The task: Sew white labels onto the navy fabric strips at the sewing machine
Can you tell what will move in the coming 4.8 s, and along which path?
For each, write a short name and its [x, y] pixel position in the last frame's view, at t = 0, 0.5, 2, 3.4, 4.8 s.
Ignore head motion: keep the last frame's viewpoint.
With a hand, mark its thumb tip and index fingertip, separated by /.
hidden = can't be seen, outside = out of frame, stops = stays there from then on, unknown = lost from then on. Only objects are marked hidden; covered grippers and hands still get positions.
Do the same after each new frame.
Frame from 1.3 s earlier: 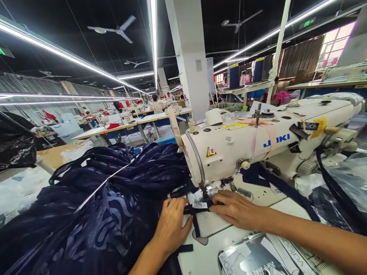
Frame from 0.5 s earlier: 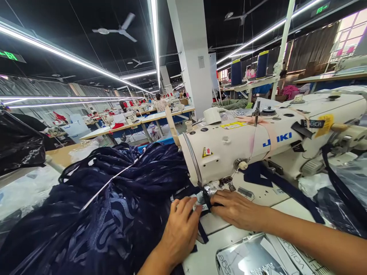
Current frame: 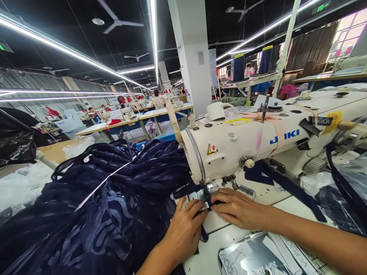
navy fabric strip: [205, 210] [205, 209] [206, 201] [202, 194] [202, 194]
short navy fabric piece: [208, 199] [207, 199] [213, 195] [217, 197] [211, 199]
left hand: [196, 223]/[212, 215] [199, 220]/[209, 207] [195, 213]/[206, 200] [194, 198]/[199, 191] [197, 192]/[200, 189]
right hand: [220, 213]/[212, 213] [218, 214]/[212, 214] [219, 204]/[213, 203] [232, 204]/[224, 202] [226, 202]/[220, 206]

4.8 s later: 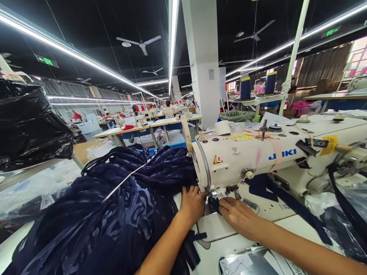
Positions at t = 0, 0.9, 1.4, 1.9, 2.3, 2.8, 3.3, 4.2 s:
navy fabric strip: hidden hidden hidden hidden hidden [190, 244] [221, 237] [216, 235]
short navy fabric piece: [215, 204] [226, 204] [230, 204] [230, 204] [230, 204] [230, 204] [218, 202] hidden
metal thread snips: hidden hidden hidden [231, 188] [255, 201] [276, 205] stops
left hand: [202, 199]/[205, 197] [201, 201]/[207, 198] [199, 201]/[207, 199] [198, 198]/[202, 195] [178, 200]/[181, 201] [175, 228]/[176, 237] [218, 240]/[213, 249] [217, 235]/[215, 246]
right hand: [230, 212]/[223, 216] [232, 204]/[217, 200] unknown

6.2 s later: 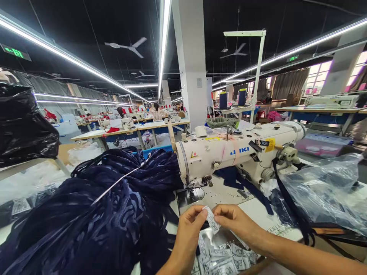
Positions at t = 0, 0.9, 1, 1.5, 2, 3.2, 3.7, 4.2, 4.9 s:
navy fabric strip: [202, 225] [197, 226] [196, 225] [196, 214] [187, 206] [187, 206] [189, 189] [195, 206] [195, 207]
white label: [211, 219] [217, 201] [221, 199] [222, 200] [191, 215] [189, 212] hidden hidden hidden
short navy fabric piece: hidden hidden hidden hidden hidden hidden [228, 180] [209, 194] [204, 192]
left hand: [207, 209]/[208, 212] [204, 237]/[191, 255] [198, 231]/[188, 247] [197, 209]/[197, 214] [196, 204]/[192, 213] [195, 208]/[192, 213] [192, 198]/[194, 203] [194, 210]/[193, 215] [193, 209]/[193, 216]
right hand: [214, 221]/[217, 228] [224, 198]/[228, 203] [227, 194]/[231, 199] [228, 194]/[232, 201] [197, 205]/[199, 208] [192, 206]/[194, 207] [234, 176]/[229, 176] [213, 190]/[208, 179] [206, 198]/[207, 204]

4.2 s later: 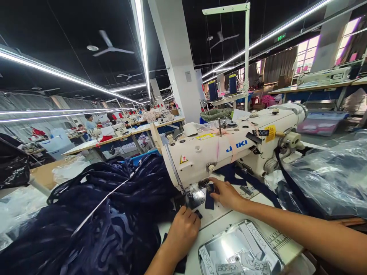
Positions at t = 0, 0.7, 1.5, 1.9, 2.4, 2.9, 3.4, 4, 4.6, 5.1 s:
navy fabric strip: [196, 214] [195, 216] [195, 212] [196, 212] [194, 211] [194, 207] [195, 204] [195, 202] [184, 211] [191, 205]
short navy fabric piece: [210, 197] [204, 196] [194, 204] [193, 205] [192, 204] [192, 201] [192, 200] [192, 199] [193, 204] [196, 201]
left hand: [195, 219]/[195, 225] [194, 219]/[194, 227] [193, 218]/[196, 221] [194, 218]/[195, 225] [192, 218]/[193, 227] [194, 219]/[201, 223] [193, 215]/[202, 216] [194, 210]/[201, 212] [175, 214]/[185, 207] [189, 208]/[193, 208]
right hand: [213, 192]/[207, 180] [207, 204]/[209, 209] [202, 207]/[203, 212] [201, 207]/[201, 213] [204, 218]/[202, 223] [205, 205]/[198, 209] [203, 202]/[196, 206] [203, 199]/[195, 202] [203, 211]/[197, 209] [201, 211]/[194, 210]

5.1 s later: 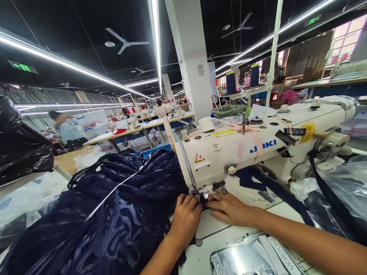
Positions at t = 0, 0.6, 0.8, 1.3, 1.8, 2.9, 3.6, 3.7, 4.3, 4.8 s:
left hand: [200, 208]/[204, 209] [199, 213]/[208, 211] [196, 217]/[207, 212] [191, 219]/[206, 210] [190, 211]/[201, 203] [193, 206]/[197, 199] [196, 201]/[198, 196] [196, 200]/[198, 196] [184, 204]/[189, 203] [148, 231]/[159, 224]
right hand: [213, 213]/[205, 210] [215, 210]/[207, 212] [215, 211]/[208, 213] [214, 211]/[205, 209] [213, 209]/[204, 201] [224, 209]/[219, 213] [218, 209]/[214, 212] [218, 209]/[214, 212] [220, 200]/[219, 201] [221, 202]/[220, 205]

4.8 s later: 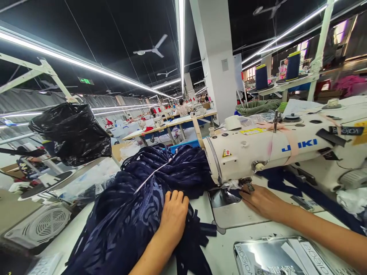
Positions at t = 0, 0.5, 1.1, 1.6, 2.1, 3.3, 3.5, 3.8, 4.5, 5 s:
tied bundle of navy fabric strips: [146, 199] [146, 199] [144, 200] [141, 204] [139, 204] [153, 202] [155, 198] [153, 192] [154, 195] [154, 195]
navy fabric strip: hidden hidden hidden hidden hidden hidden hidden hidden [220, 247] [236, 236]
left hand: [179, 208]/[187, 205] [159, 226]/[170, 220] [154, 237]/[161, 231] [114, 246]/[129, 226] [155, 232]/[167, 215] unknown
right hand: [245, 197]/[244, 200] [214, 231]/[205, 224] [165, 211]/[167, 214] [181, 213]/[180, 215] [191, 220]/[185, 216] [182, 188]/[185, 178] [183, 184]/[186, 176] [191, 186]/[188, 180] [227, 223]/[218, 215] outside

